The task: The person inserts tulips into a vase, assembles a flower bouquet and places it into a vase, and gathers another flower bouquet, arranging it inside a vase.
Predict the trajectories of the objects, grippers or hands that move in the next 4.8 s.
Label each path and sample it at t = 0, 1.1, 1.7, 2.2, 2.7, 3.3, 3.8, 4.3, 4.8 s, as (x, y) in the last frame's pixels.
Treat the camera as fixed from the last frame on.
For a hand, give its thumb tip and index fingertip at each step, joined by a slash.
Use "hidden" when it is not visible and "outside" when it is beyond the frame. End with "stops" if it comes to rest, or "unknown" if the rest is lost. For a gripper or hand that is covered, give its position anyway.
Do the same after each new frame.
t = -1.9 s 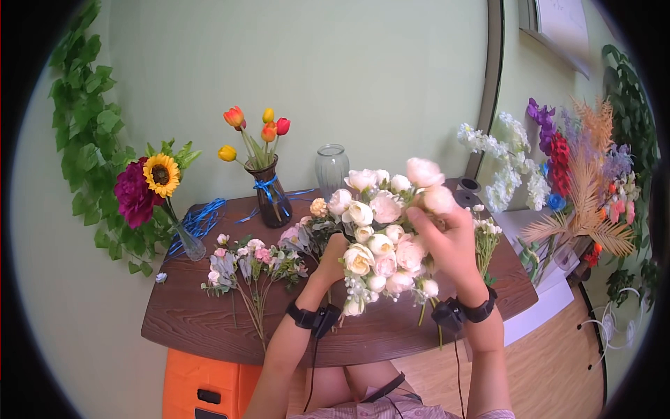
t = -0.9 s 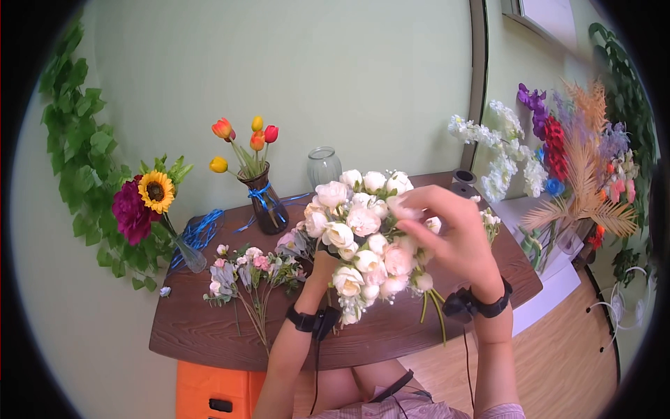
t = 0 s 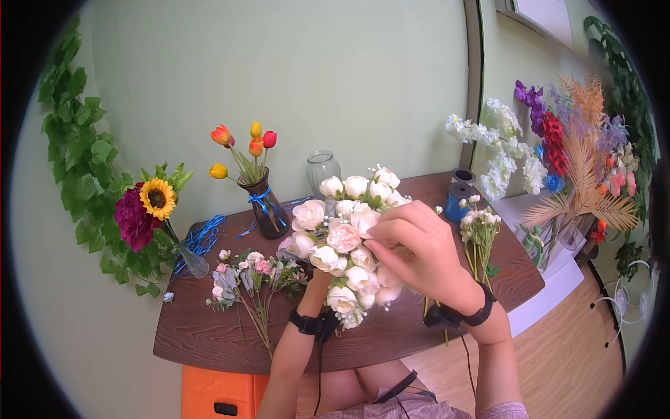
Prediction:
pink and white peony bouquet: (351, 241) (305, 249) (276, 217) (277, 219) (283, 226) (288, 244) (287, 249) (279, 252) (276, 245)
small white and green filler sprig: hidden hidden (379, 243) (379, 243) (379, 243) (379, 243) (379, 240) (389, 222) (423, 229)
left hand: (359, 215)/(354, 216) (312, 231)/(309, 240) (315, 222)/(315, 246) (318, 222)/(315, 247) (313, 226)/(313, 242) (320, 228)/(320, 245) (324, 229)/(324, 246) (345, 227)/(343, 245) (356, 232)/(354, 249)
right hand: (376, 243)/(385, 237) (402, 229)/(393, 217) (403, 257)/(402, 256) (415, 238)/(415, 244) (410, 261)/(416, 260) (418, 263)/(422, 261) (384, 257)/(384, 263) (377, 235)/(377, 240) (428, 239)/(424, 243)

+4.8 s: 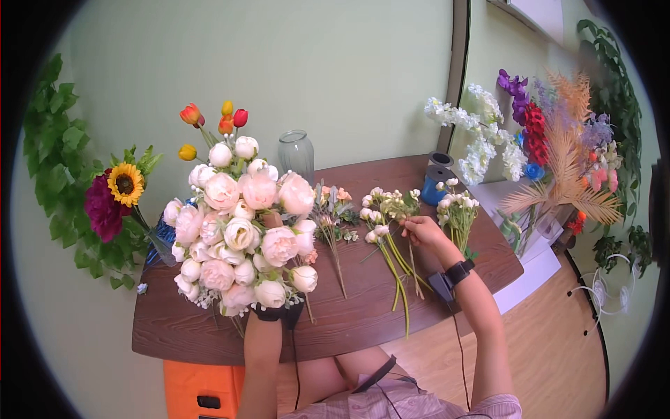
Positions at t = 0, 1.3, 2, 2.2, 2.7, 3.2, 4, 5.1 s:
pink and white peony bouquet: (246, 228) (243, 227) (276, 250) (279, 256) (301, 274) (311, 274) (316, 265) (293, 252)
small white and green filler sprig: (400, 212) (415, 215) stops
cream peony bunch: (457, 212) (486, 163) (425, 160) (398, 176) hidden hidden (340, 208) hidden
left hand: (330, 213)/(328, 232) (324, 224)/(323, 242) (293, 212)/(294, 233) (288, 204)/(289, 225) (282, 211)/(282, 233) (277, 225)/(278, 245) (276, 228)/(277, 249) (328, 227)/(325, 247)
right hand: (404, 222)/(400, 225) (477, 212)/(480, 207) (398, 208)/(398, 190) (359, 221)/(355, 204) unknown

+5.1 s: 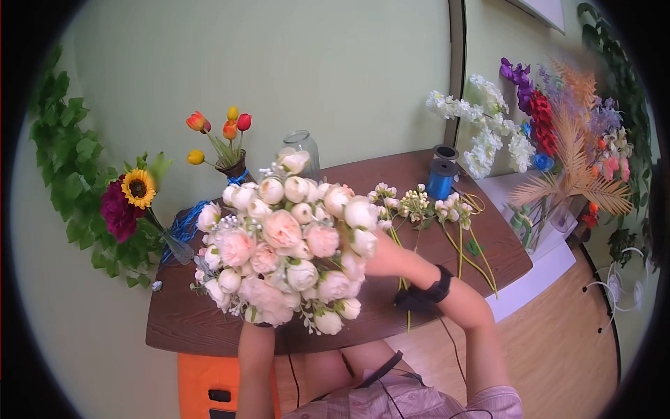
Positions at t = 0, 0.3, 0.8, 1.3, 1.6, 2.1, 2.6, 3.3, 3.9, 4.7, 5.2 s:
pink and white peony bouquet: (288, 246) (276, 253) (248, 217) (235, 215) (230, 214) (245, 233) (242, 244) (288, 275) (294, 287) (302, 283) (296, 286)
pale pink peony stem: (459, 213) (459, 213) (459, 213) (459, 213) (459, 213) (459, 213) (458, 210) (470, 151) (352, 231) (345, 240) (338, 249)
left hand: (320, 221)/(319, 241) (315, 226)/(314, 245) (301, 224)/(309, 248) (291, 228)/(304, 252) (292, 231)/(303, 257) (299, 235)/(294, 249) (286, 266)/(284, 263) (272, 326)/(267, 313) (271, 322)/(268, 311) (277, 306)/(278, 299) (283, 272)/(288, 268)
right hand: (343, 249)/(340, 224) (417, 219)/(417, 211) (340, 272)/(340, 261) (328, 270)/(333, 265) (327, 270)/(331, 264) (335, 262)/(334, 259) (465, 216)/(470, 217) (449, 188)/(445, 184) (324, 263)/(321, 243) (339, 268)/(324, 248) (353, 266)/(333, 257)

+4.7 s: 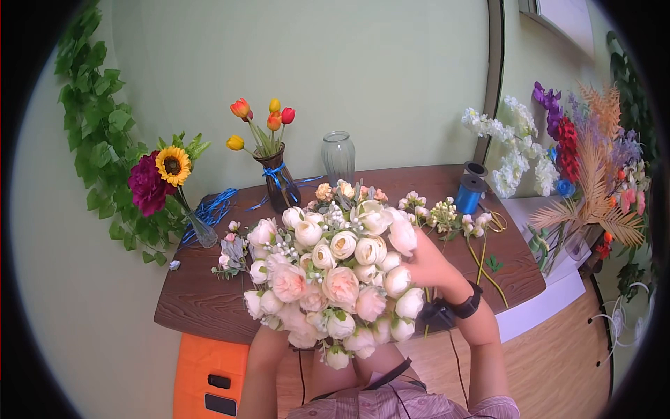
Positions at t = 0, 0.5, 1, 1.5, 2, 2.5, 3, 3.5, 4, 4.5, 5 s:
pink and white peony bouquet: (330, 278) (326, 279) (334, 273) (332, 273) (328, 273) (324, 275) (296, 226) (297, 212) (262, 216) (298, 241) (311, 252)
pale pink peony stem: (401, 233) (393, 241) (396, 231) (410, 229) (404, 241) (404, 248) (419, 224) (403, 243) (527, 251) (451, 232) (432, 220)
left hand: (303, 298)/(304, 291) (316, 264)/(320, 261) (312, 266)/(318, 265) (320, 272)/(329, 271) (318, 273)/(327, 272) (319, 262)/(329, 262) (345, 250)/(354, 262) (347, 261)/(372, 264) (329, 252)/(338, 271) (323, 316)/(325, 301) (291, 314)/(288, 300)
right hand: (380, 263)/(368, 243) (393, 262)/(375, 253) (381, 255)/(368, 244) (393, 255)/(381, 249) (489, 229)/(491, 231) (465, 225)/(472, 204) (369, 239)/(369, 211) (361, 246)/(362, 234) (427, 247)/(427, 237) (369, 242)/(371, 228) (366, 255)/(365, 230)

